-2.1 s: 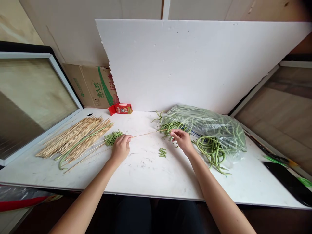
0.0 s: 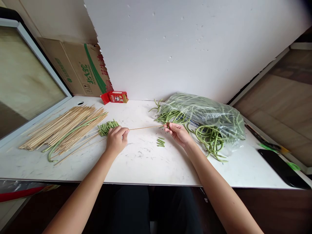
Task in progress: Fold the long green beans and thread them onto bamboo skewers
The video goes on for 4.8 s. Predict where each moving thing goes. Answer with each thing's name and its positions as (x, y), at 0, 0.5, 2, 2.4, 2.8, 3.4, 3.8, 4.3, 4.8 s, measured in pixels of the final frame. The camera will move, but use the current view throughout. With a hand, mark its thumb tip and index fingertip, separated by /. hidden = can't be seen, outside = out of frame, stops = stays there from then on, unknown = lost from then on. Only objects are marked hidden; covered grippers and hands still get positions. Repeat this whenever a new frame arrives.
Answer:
left hand: (128, 131)/(129, 133) (127, 131)/(128, 134) (127, 131)/(129, 133) (127, 131)/(129, 134) (127, 132)/(129, 135) (128, 132)/(130, 136) (131, 134)/(134, 135) (134, 135)/(137, 135) (136, 137)/(139, 136)

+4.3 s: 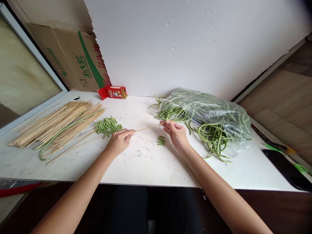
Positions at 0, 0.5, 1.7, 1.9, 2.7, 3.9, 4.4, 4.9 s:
bamboo skewer: (145, 128) (146, 129) (147, 129) (145, 127) (142, 124) (150, 117) (150, 120) (150, 121)
short green bean piece: (163, 124) (161, 125) (157, 125) (154, 123) (151, 121) (154, 117) (153, 119) (154, 121)
short green bean piece: (161, 136) (161, 136) (161, 136) (161, 136) (161, 137) (178, 116) stops
left hand: (132, 133)/(136, 133) (134, 135)/(138, 134) (135, 135)/(139, 134) (134, 133)/(136, 134) (132, 131)/(133, 133) (137, 119)/(134, 124) (137, 123)/(131, 129) (139, 124)/(133, 130)
right hand: (167, 121)/(166, 125) (163, 123)/(164, 127) (161, 124)/(158, 126) (163, 125)/(162, 129) (162, 138)/(160, 135) (180, 117)/(179, 115) (177, 118)/(176, 115) (178, 118)/(177, 118)

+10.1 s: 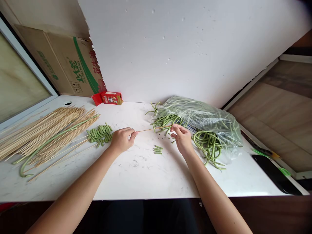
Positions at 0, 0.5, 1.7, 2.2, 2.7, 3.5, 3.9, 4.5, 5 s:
short green bean piece: (172, 127) (171, 127) (161, 132) (159, 132) (154, 123) (154, 124) (156, 127) stops
short green bean piece: (158, 147) (158, 147) (158, 147) (158, 147) (158, 147) (169, 130) (177, 124) stops
right hand: (173, 125)/(172, 127) (172, 126)/(171, 129) (161, 131)/(162, 134) (159, 132)/(160, 135) (159, 143)/(159, 143) (167, 130)/(167, 131) (179, 124)/(176, 124) stops

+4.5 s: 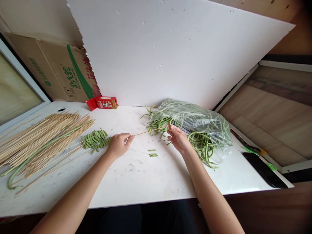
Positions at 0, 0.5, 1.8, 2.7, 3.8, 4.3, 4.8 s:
short green bean piece: (169, 127) (169, 126) (167, 127) (166, 128) (165, 128) (165, 128) (160, 131)
right hand: (171, 126)/(169, 126) (171, 126)/(168, 126) (169, 126)/(168, 129) (167, 127)/(165, 129) (166, 127)/(165, 129) (165, 128)/(163, 131) (161, 130)/(160, 134)

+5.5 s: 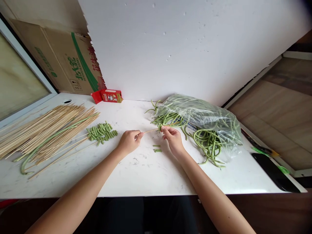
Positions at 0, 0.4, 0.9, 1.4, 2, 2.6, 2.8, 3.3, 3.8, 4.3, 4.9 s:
bamboo skewer: (153, 130) (148, 123) (148, 123) (151, 127) (150, 128) (149, 129) stops
short green bean piece: (158, 128) (152, 121) (152, 121) (155, 126) (155, 127) stops
short green bean piece: (160, 127) (154, 120) (153, 120) (157, 126) (156, 127) stops
short green bean piece: (161, 127) (155, 120) (155, 119) (159, 125) (158, 126) stops
short green bean piece: (156, 146) (157, 145) (161, 134) (173, 123) (172, 124) stops
left hand: (143, 133)/(137, 141) (138, 129)/(135, 137) (138, 128)/(135, 136) (140, 132)/(135, 139) (140, 132)/(133, 139) stops
right hand: (161, 127)/(160, 130) (158, 144)/(158, 142) (161, 134)/(161, 135) (176, 123)/(173, 123) (177, 122)/(174, 122) (175, 123)/(174, 123) (175, 123)/(173, 123) (175, 123)/(172, 123) stops

